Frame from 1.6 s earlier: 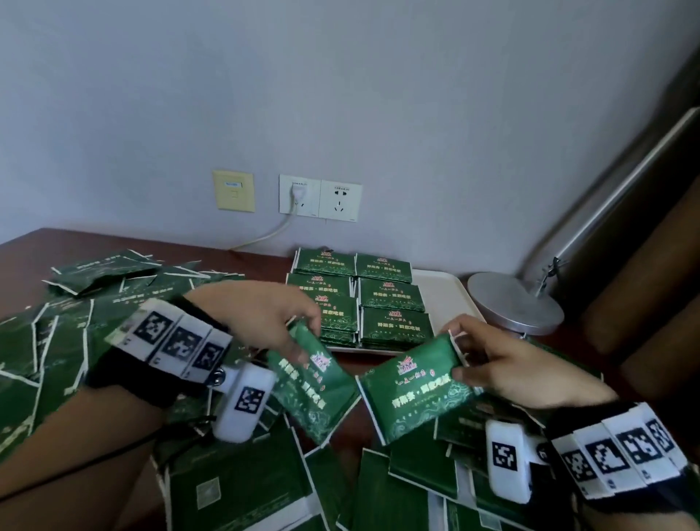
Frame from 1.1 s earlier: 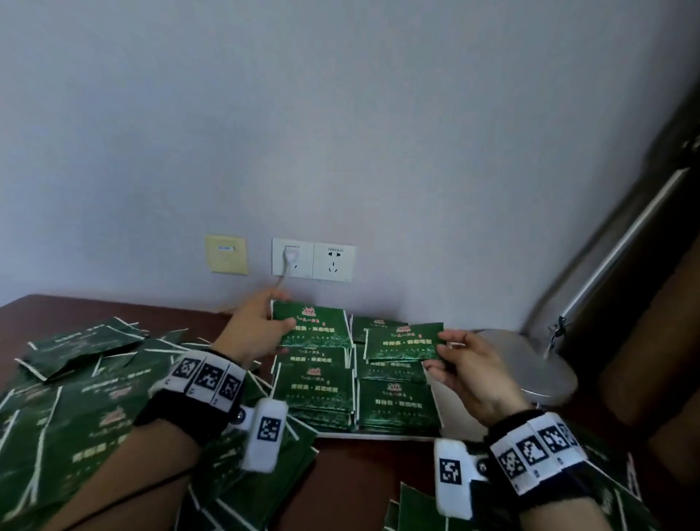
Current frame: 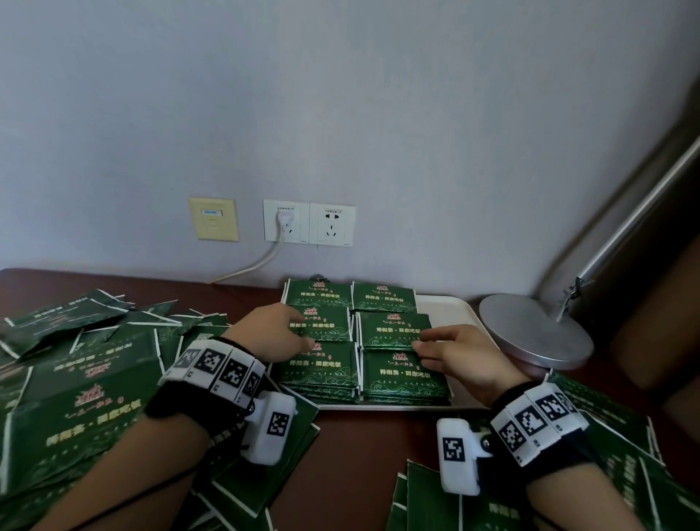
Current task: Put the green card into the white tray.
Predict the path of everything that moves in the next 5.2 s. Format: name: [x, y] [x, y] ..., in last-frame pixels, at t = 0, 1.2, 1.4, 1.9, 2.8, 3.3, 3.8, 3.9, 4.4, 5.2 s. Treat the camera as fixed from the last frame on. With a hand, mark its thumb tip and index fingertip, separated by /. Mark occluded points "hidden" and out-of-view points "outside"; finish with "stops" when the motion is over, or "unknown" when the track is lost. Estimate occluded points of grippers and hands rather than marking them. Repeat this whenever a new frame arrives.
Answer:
green card packet: hidden outside outside outside [317, 344] [319, 363] [333, 366] [321, 361] stops
green card packet: hidden outside outside outside [437, 347] [406, 367] [385, 369] [399, 370] stops
green card packet: hidden outside outside outside outside outside outside outside outside [309, 474]
left hand: [316, 340]/[304, 314] outside outside outside [293, 332]/[298, 307] [294, 349]/[290, 333] [324, 390]/[317, 353] [322, 388]/[315, 356] [320, 463]/[323, 414] outside/[293, 499]
right hand: [412, 345]/[416, 337] outside outside outside [466, 361]/[457, 339] [421, 363]/[428, 346] [394, 412]/[395, 364] [394, 406]/[391, 361] [393, 435]/[386, 375] outside/[449, 527]

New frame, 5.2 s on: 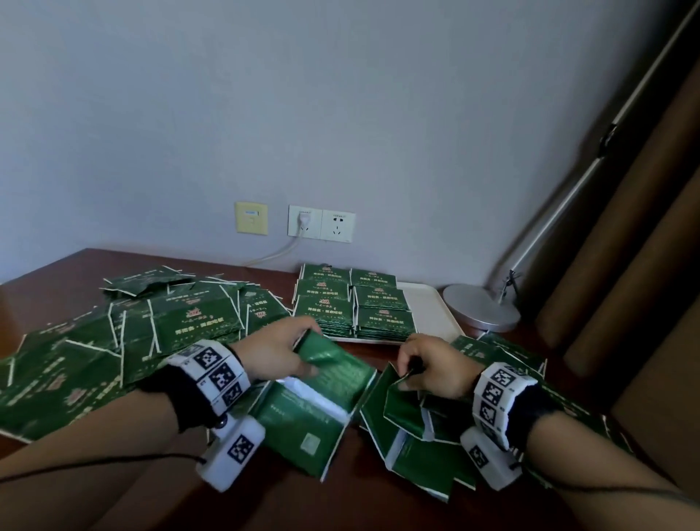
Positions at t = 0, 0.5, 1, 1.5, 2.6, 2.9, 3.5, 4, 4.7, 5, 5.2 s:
green card packet: [315, 401] [301, 390] [296, 393] [381, 261] [411, 300] [416, 299] [422, 296] [420, 295] stops
green card packet: [421, 411] [362, 416] [370, 413] [449, 260] [435, 307] [436, 303] [433, 305] [431, 306] stops
left hand: [313, 378]/[321, 353] [275, 392]/[285, 400] [289, 401]/[290, 377] [387, 247]/[388, 239] [414, 285]/[419, 289] [413, 301]/[413, 291] [407, 302]/[412, 287] [417, 283]/[423, 297] [422, 306]/[421, 304] [396, 381]/[393, 360] [392, 427]/[398, 388]
right hand: [398, 389]/[402, 376] [384, 438]/[391, 421] [386, 418]/[385, 386] [462, 264]/[468, 249] [446, 309]/[448, 304] [440, 310]/[440, 308] [441, 309]/[440, 310] [443, 310]/[437, 309] [446, 287]/[443, 284] [418, 308]/[417, 302] [448, 391]/[438, 370]

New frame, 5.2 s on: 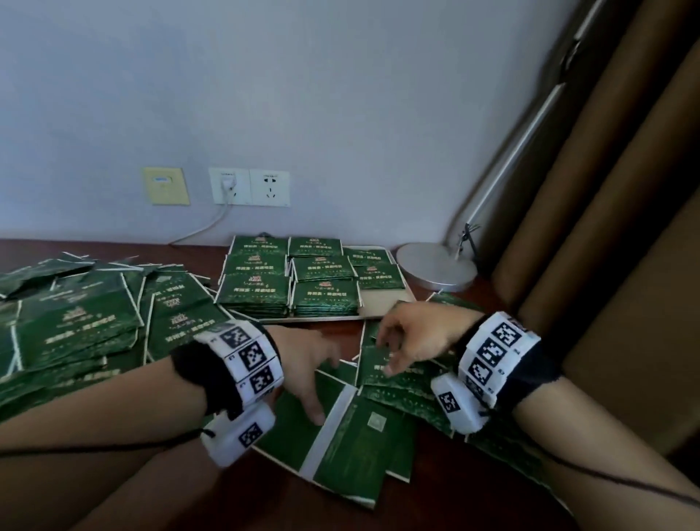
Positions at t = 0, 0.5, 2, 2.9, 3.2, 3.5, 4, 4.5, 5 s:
green card packet: [330, 432] [302, 425] [246, 419] [359, 221] [368, 243] [369, 255] [375, 256] stops
green card packet: [396, 367] [394, 370] [377, 390] [405, 249] [404, 268] [387, 277] [378, 279] [385, 281] [384, 274]
left hand: [319, 421]/[334, 372] [279, 429]/[288, 346] [245, 441]/[237, 387] [351, 212]/[353, 210] [359, 236]/[359, 231] [359, 251]/[360, 238] [356, 265]/[365, 255] [380, 292]/[379, 273] [382, 281]/[359, 264]
right hand: [384, 373]/[377, 347] [400, 398]/[394, 372] [384, 402]/[390, 351] [422, 249]/[419, 241] [424, 266]/[420, 256] [399, 270]/[405, 265] [403, 298]/[397, 278] [400, 290]/[399, 273] [397, 274]/[403, 268]

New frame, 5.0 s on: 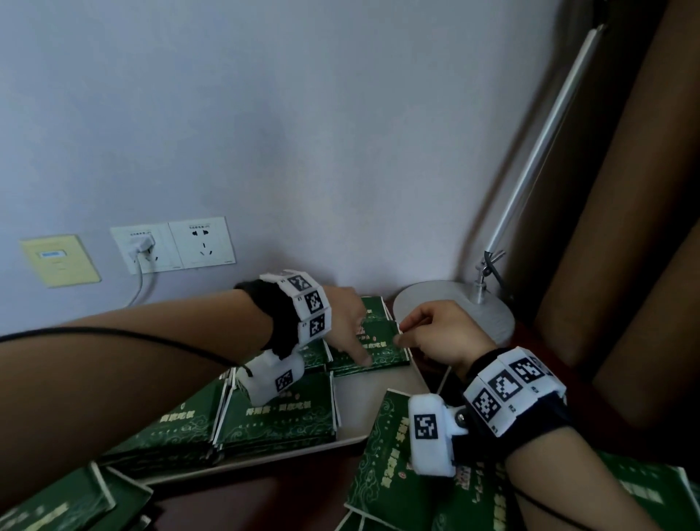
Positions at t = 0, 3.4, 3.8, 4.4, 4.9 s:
green card packet: [374, 347] [338, 370] stops
green card packet: hidden hidden outside [283, 318] [373, 324]
green card packet: hidden [386, 429] [366, 429] [405, 360] [394, 386]
right hand: [393, 346]/[401, 335] [392, 360]/[375, 335] [388, 417]/[365, 396] [420, 335]/[430, 328] [414, 383]/[420, 370]

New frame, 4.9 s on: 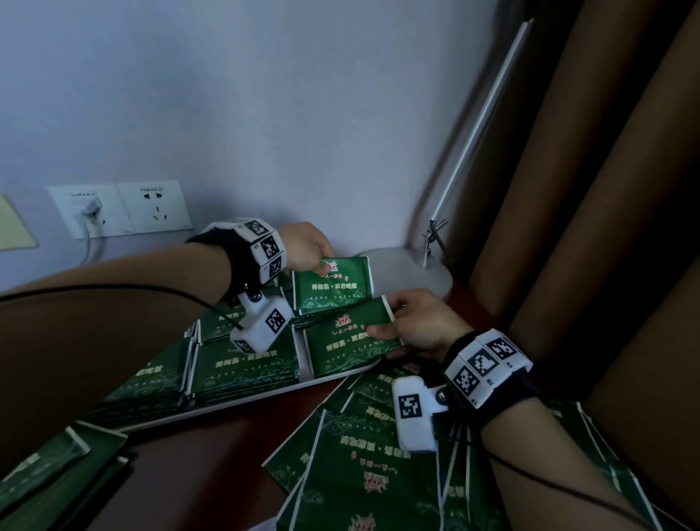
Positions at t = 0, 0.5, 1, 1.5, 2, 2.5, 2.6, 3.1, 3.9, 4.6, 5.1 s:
green card packet: [331, 285] [339, 305] [354, 307] [337, 310] [330, 312] [332, 303] [338, 302] [348, 354] [341, 359] [337, 357] [334, 355]
green card packet: [350, 336] [342, 341] [350, 346] [337, 349] [337, 356] [360, 353] [357, 357] [378, 457] [378, 457] [378, 457] [386, 450]
green card packet: hidden hidden hidden hidden hidden hidden hidden hidden hidden [536, 482] [547, 465]
left hand: [333, 270]/[334, 261] [341, 311]/[346, 293] [339, 360]/[349, 328] [323, 311]/[335, 293] [309, 300]/[329, 292] [298, 298]/[329, 293] [303, 302]/[334, 298] [310, 348]/[339, 356] [381, 363]/[386, 329] [416, 429]/[384, 384] [359, 517]/[357, 453]
right hand: [367, 333]/[372, 321] [372, 324]/[375, 322] [378, 323]/[376, 324] [365, 360]/[361, 327] [363, 368]/[351, 337] [397, 318]/[392, 320] [410, 318]/[404, 320] [419, 421]/[396, 413] [419, 361]/[423, 355] [418, 335]/[417, 325] [536, 448]/[557, 419]

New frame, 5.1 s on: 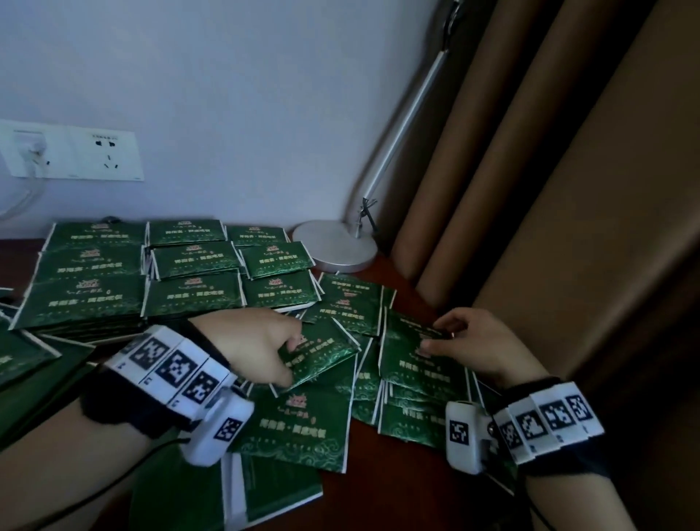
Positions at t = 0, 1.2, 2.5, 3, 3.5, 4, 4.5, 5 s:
green card packet: [317, 350] [283, 350] [298, 270] [304, 276] [299, 289] [283, 292] stops
green card packet: [421, 356] [387, 361] [350, 208] [299, 229] [271, 254] [268, 261] stops
green card packet: [297, 422] [297, 422] [297, 422] [297, 422] [297, 422] [297, 422] [300, 392] [280, 384]
green card packet: hidden [406, 387] [406, 387] [406, 387] [406, 387] [406, 387] [400, 380] [383, 388]
left hand: [296, 387]/[296, 353] [263, 387]/[275, 345] [283, 258]/[281, 255] [291, 302]/[292, 280] [275, 314]/[260, 299] [259, 423]/[265, 362] [246, 425]/[286, 352] [237, 372]/[275, 339]
right hand: [416, 345]/[432, 330] [404, 363]/[409, 322] [365, 207]/[372, 191] [308, 226]/[321, 210] [284, 250]/[309, 251] [393, 325]/[407, 315] [391, 418]/[414, 368] [378, 399]/[392, 364]

